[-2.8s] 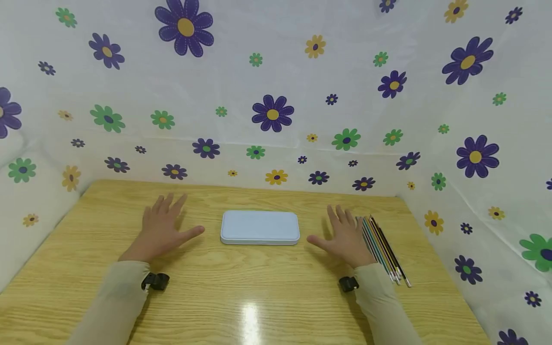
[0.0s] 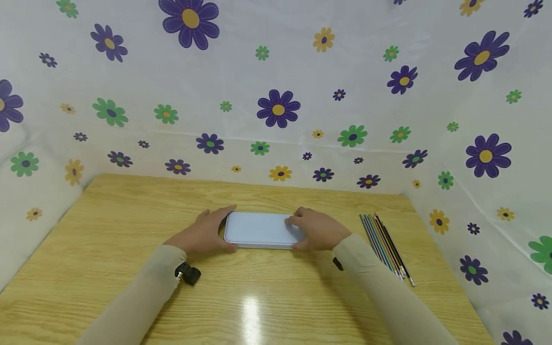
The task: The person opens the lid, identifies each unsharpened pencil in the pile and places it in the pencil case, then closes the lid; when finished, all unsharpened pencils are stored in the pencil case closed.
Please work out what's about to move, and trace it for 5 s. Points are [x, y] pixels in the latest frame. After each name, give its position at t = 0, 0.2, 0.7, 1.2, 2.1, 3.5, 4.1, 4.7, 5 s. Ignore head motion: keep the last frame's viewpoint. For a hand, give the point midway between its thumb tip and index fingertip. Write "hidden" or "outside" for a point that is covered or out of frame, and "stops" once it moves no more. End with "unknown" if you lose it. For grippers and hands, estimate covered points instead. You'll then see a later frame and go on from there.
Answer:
right hand: [290, 234] [290, 234] [289, 235] [290, 235] [289, 234] [303, 211] [304, 194] [303, 193] [304, 199]

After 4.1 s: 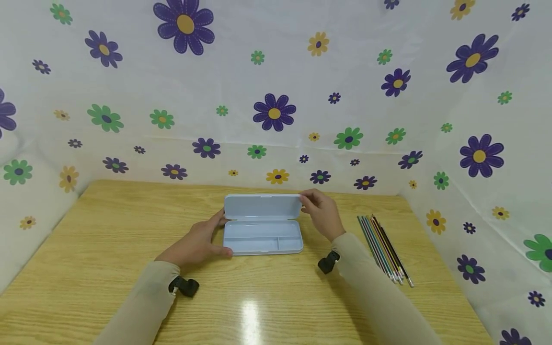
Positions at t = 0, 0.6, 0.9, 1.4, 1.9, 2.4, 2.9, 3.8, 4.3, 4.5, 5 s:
teal unsharpened pencil: [372, 247] [372, 247] [372, 247] [372, 247] [372, 247] [372, 247] [372, 247] [371, 247] [365, 245] [358, 244] [348, 243]
right hand: [301, 196] [301, 196] [301, 202] [300, 206] [299, 207] [316, 214] [361, 236] [363, 244] [359, 244] [353, 243] [351, 244]

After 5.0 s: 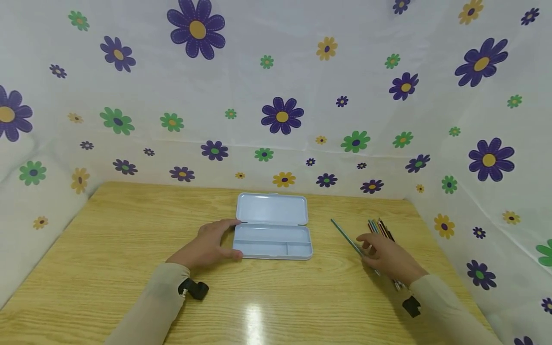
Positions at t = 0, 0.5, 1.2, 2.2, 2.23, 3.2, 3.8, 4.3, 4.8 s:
teal unsharpened pencil: [355, 246] [353, 246] [348, 247] [346, 252] [346, 252] [345, 244] [336, 236] [310, 230] [285, 229]
right hand: [357, 247] [356, 249] [354, 250] [357, 254] [357, 254] [354, 248] [347, 238] [322, 232] [299, 231]

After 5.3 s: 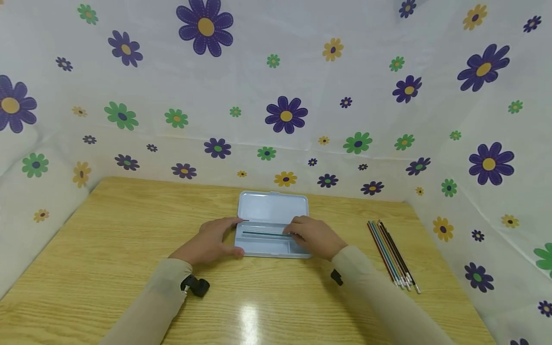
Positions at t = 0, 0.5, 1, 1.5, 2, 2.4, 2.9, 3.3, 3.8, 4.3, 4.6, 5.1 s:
red unsharpened pencil: [381, 252] [381, 252] [381, 252] [381, 252] [381, 252] [381, 252] [381, 252] [380, 253] [374, 255] [364, 252] stops
right hand: [289, 234] [284, 234] [284, 234] [285, 234] [304, 234] [347, 237] [371, 247] [371, 250] [366, 251] [356, 248] [357, 248] [358, 252]

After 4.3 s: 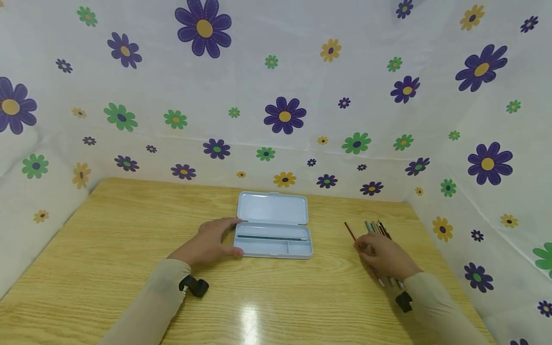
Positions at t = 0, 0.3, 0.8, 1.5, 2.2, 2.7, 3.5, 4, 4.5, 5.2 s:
red unsharpened pencil: [363, 252] [363, 252] [362, 253] [351, 250] [348, 248] [343, 250] [344, 251] [346, 246] [344, 239] [330, 232]
right hand: [356, 248] [356, 249] [357, 253] [354, 251] [354, 253] [351, 253] [352, 254] [353, 251] [354, 244] [341, 237]

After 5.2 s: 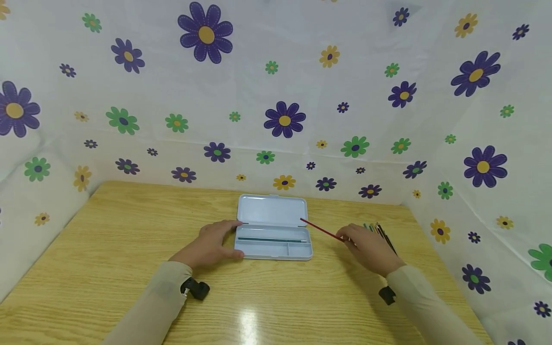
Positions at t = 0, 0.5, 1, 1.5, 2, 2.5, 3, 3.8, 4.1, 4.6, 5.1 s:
red unsharpened pencil: [329, 234] [312, 229] [294, 226] [281, 230] [275, 234] [271, 236] stops
right hand: [340, 239] [324, 232] [308, 231] [293, 232] [287, 234] [281, 236] [282, 237] [286, 235] [299, 236] [347, 242] [371, 250]

